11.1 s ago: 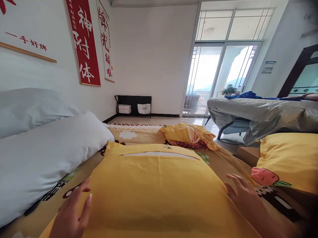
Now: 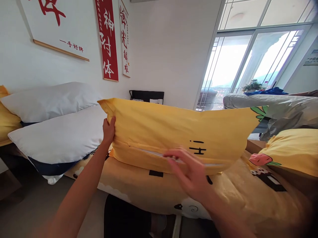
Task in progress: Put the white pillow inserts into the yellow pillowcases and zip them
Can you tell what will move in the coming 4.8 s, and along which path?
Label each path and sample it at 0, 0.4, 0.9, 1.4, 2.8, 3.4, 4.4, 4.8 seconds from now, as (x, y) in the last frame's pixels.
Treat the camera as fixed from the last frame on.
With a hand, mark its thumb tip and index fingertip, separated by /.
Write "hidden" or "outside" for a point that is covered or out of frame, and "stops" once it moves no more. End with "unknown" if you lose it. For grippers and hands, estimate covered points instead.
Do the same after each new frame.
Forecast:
left hand: (114, 117)/(112, 121) (113, 122)/(104, 115) (133, 144)/(140, 134) (132, 138)/(133, 138) (135, 138)/(134, 140) (136, 137)/(135, 139) (131, 135)/(128, 140) (135, 134)/(130, 142)
right hand: (161, 161)/(158, 154) (147, 160)/(140, 151) (156, 157)/(152, 154) (149, 158)/(143, 151) (134, 142)/(134, 143) stops

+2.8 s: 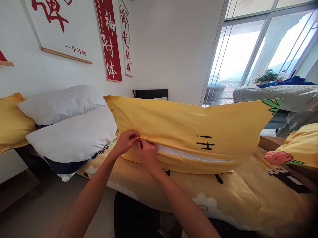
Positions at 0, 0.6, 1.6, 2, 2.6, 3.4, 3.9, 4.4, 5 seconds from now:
yellow pillow with "Hi" print: (186, 136) (185, 135) (184, 135) (184, 135) (182, 134) (182, 134) (182, 134) (177, 133) (176, 132)
left hand: (140, 137)/(139, 139) (141, 136)/(140, 138) (136, 134)/(134, 139) (140, 133)/(135, 141) (140, 132)/(137, 138) (140, 132)/(138, 140) (169, 145)/(175, 139) (166, 135)/(170, 138) (165, 133)/(171, 134)
right hand: (139, 141)/(139, 142) (139, 140)/(139, 141) (139, 138)/(139, 140) (140, 139)/(140, 141) (152, 141)/(151, 143) (180, 152)/(177, 153) (180, 149)/(177, 150) (183, 143)/(181, 144) (188, 141)/(186, 144)

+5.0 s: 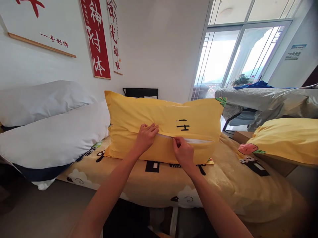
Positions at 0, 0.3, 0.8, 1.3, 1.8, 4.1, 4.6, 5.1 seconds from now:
yellow pillow with "Hi" print: (164, 130) (165, 131) (165, 132) (162, 131) (160, 130) (159, 133) (161, 152) (158, 153)
left hand: (153, 131)/(159, 132) (152, 132)/(159, 133) (152, 132)/(158, 134) (171, 136)/(175, 134) (204, 138)/(202, 139) unknown
right hand: (174, 138)/(173, 141) (179, 139)/(179, 142) (189, 140)/(189, 143) (208, 143)/(208, 146) (208, 144)/(209, 146) (210, 125)/(213, 135) (203, 135)/(206, 143) unknown

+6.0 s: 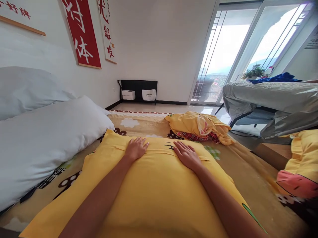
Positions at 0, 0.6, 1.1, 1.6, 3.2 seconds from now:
left hand: (148, 143)/(146, 140) (133, 146)/(133, 140) unknown
right hand: (174, 148)/(173, 142) (186, 155)/(183, 147) (186, 155)/(183, 147) (186, 156)/(183, 147) (187, 206)/(190, 184)

